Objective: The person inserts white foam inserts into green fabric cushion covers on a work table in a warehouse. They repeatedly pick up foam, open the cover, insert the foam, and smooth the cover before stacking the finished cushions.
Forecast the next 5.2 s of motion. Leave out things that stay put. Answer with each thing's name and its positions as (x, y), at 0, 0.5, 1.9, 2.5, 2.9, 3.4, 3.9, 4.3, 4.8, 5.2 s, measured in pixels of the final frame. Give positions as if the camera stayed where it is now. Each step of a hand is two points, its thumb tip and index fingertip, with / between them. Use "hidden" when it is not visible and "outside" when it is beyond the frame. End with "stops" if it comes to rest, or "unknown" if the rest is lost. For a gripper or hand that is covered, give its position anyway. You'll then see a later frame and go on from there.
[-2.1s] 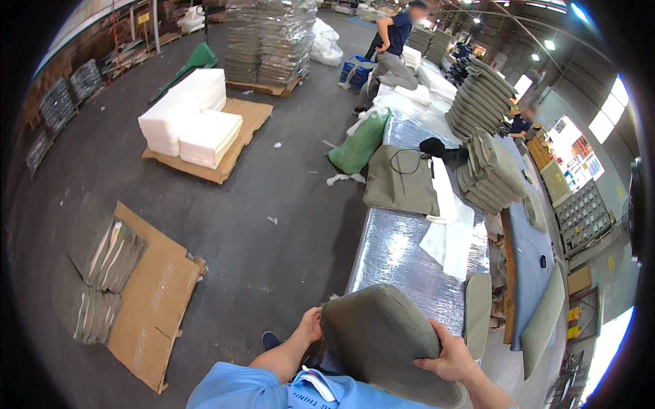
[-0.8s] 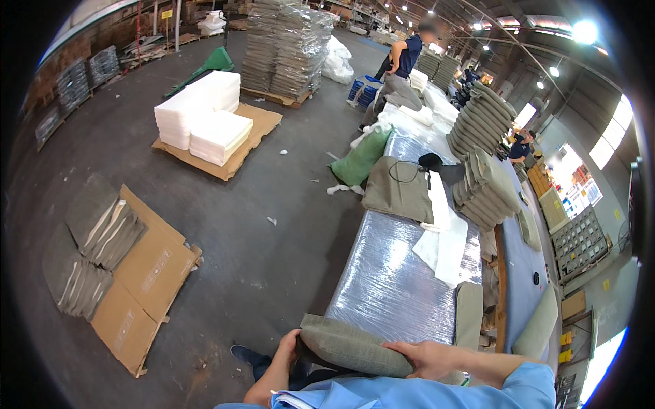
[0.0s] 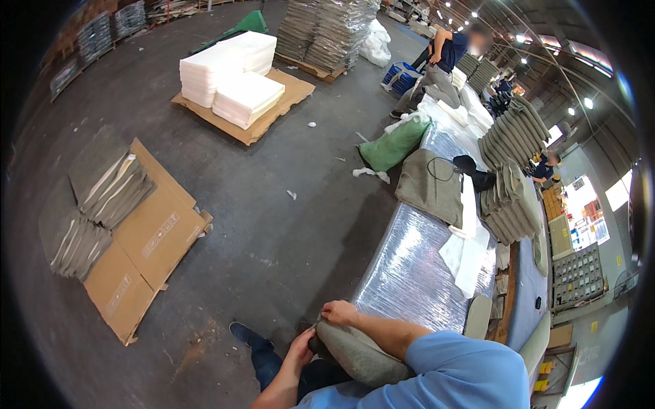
olive green fabric cushion: (360, 356) (360, 371) (356, 359) (372, 363) (377, 360) (379, 367) (376, 369) (366, 364) (388, 365) (383, 367)
left hand: (315, 325)/(322, 320) (306, 341)/(312, 343) (304, 318)/(304, 322) (310, 328)/(311, 332) (315, 334)/(316, 334) (309, 335)/(308, 336) (316, 333)/(314, 337) (303, 323)/(304, 322) (329, 333)/(348, 340) (321, 319)/(342, 327)
right hand: (319, 315)/(324, 312) (322, 324)/(324, 321) (306, 317)/(315, 317) (322, 325)/(329, 324) (316, 327)/(325, 323) (317, 326)/(319, 326) (318, 324)/(319, 323) (316, 316)/(316, 316) (378, 313)/(381, 304) (412, 371)/(409, 369)

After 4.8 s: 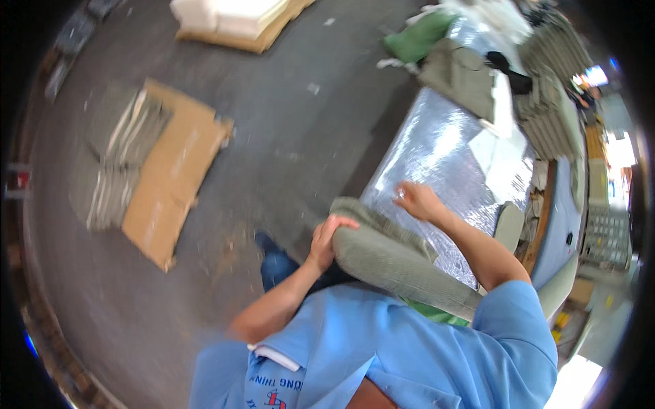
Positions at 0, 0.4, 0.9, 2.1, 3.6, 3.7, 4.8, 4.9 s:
olive green fabric cushion: (397, 260) (396, 265) (454, 225) (504, 254) (504, 208) (502, 194) (494, 171) (492, 172)
left hand: (332, 215)/(356, 226) (326, 200)/(349, 210) (541, 185)/(532, 205) (436, 304)/(485, 265) (500, 234)/(525, 190) (508, 215)/(519, 172) (517, 155)/(505, 141) (517, 152)/(505, 143)
right hand: (393, 200)/(399, 191) (429, 275)/(428, 273) (435, 255)/(428, 246) (498, 276)/(506, 254) (505, 226)/(511, 212) (514, 212)/(515, 195) (521, 178)/(516, 166) (523, 177)/(517, 165)

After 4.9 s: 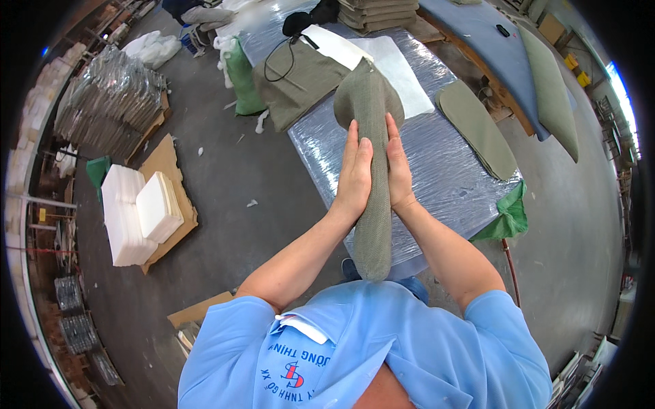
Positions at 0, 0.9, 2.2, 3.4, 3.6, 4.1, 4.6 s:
olive green fabric cushion: (375, 169) (368, 171) (355, 154) (366, 159) (371, 162) (361, 167) (375, 150)
left hand: (364, 137)/(357, 125) (373, 238)/(354, 195) (367, 196)/(360, 158) (373, 187)/(352, 150) (377, 183)/(357, 148) (359, 238)/(344, 195) (359, 141)/(353, 117)
right hand: (396, 136)/(387, 115) (399, 209)/(392, 173) unknown

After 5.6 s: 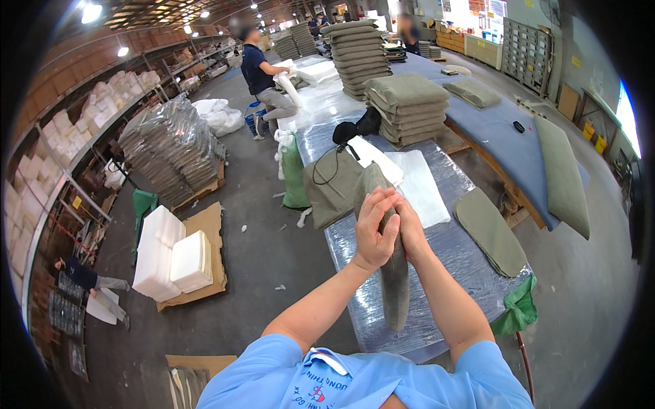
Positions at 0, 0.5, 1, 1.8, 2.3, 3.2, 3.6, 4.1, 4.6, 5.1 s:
olive green fabric cushion: (390, 251) (376, 239) (371, 228) (374, 280) (383, 305) (389, 346) (406, 360) (390, 369) (392, 379) (393, 375)
left hand: (395, 217)/(398, 198) (370, 217)/(374, 209) (395, 251)/(388, 245) (318, 237)/(308, 228) (314, 297)/(323, 294) (382, 324)/(380, 320) (379, 321)/(378, 320) (379, 331)/(376, 327) (374, 336)/(373, 334) (374, 332)/(369, 330)
right hand: (399, 196)/(387, 192) (374, 309)/(406, 273) (383, 298)/(407, 263) (421, 316)/(425, 290) (433, 314)/(416, 295) (404, 369)/(387, 346) (380, 350)/(376, 339) (387, 331)/(392, 324) stops

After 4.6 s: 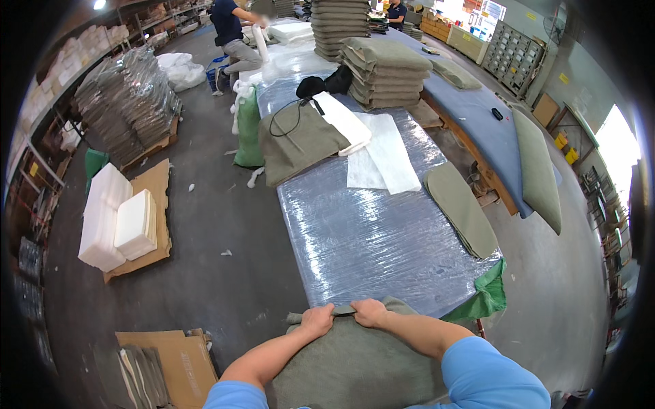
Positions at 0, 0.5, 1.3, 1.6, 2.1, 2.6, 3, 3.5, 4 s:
olive green fabric cushion: (355, 363) (356, 359) (357, 357) (357, 358) (356, 354) stops
left hand: (332, 313)/(331, 311) (333, 308)/(327, 306) (336, 313)/(328, 309) (334, 313)/(324, 313) (333, 309)/(322, 308) (325, 307)/(315, 312) (325, 303)/(313, 311) stops
right hand: (352, 314)/(353, 309) (353, 308)/(354, 305) (359, 311)/(365, 307) (363, 309)/(368, 306) (359, 308)/(367, 304) (367, 304)/(375, 302) (362, 304)/(373, 303) stops

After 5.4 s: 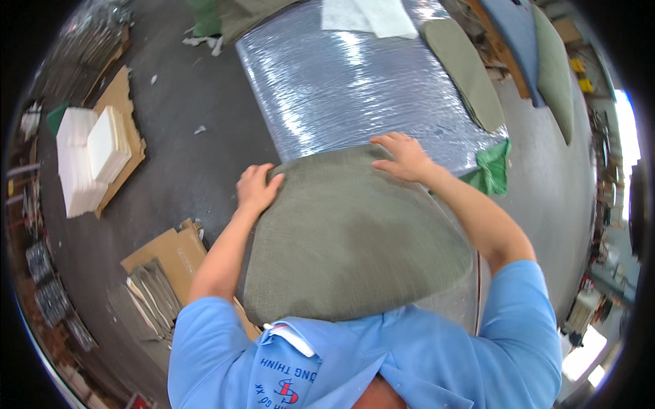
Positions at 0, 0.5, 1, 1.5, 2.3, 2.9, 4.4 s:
olive green fabric cushion: (350, 235) (351, 223) (335, 186) (336, 177) (359, 213) (353, 242) (317, 201)
left hand: (279, 176)/(271, 170) (212, 228)/(240, 239) (211, 192)/(228, 193) (213, 189)/(225, 181) (208, 240)/(225, 219) (259, 277)/(249, 255) (229, 193)/(235, 145)
right hand: (377, 162)/(373, 140) (470, 179)/(428, 196) (444, 146)/(421, 147) (444, 146)/(424, 141) (477, 170)/(453, 167) (448, 232)/(441, 213) (394, 148)/(393, 146)

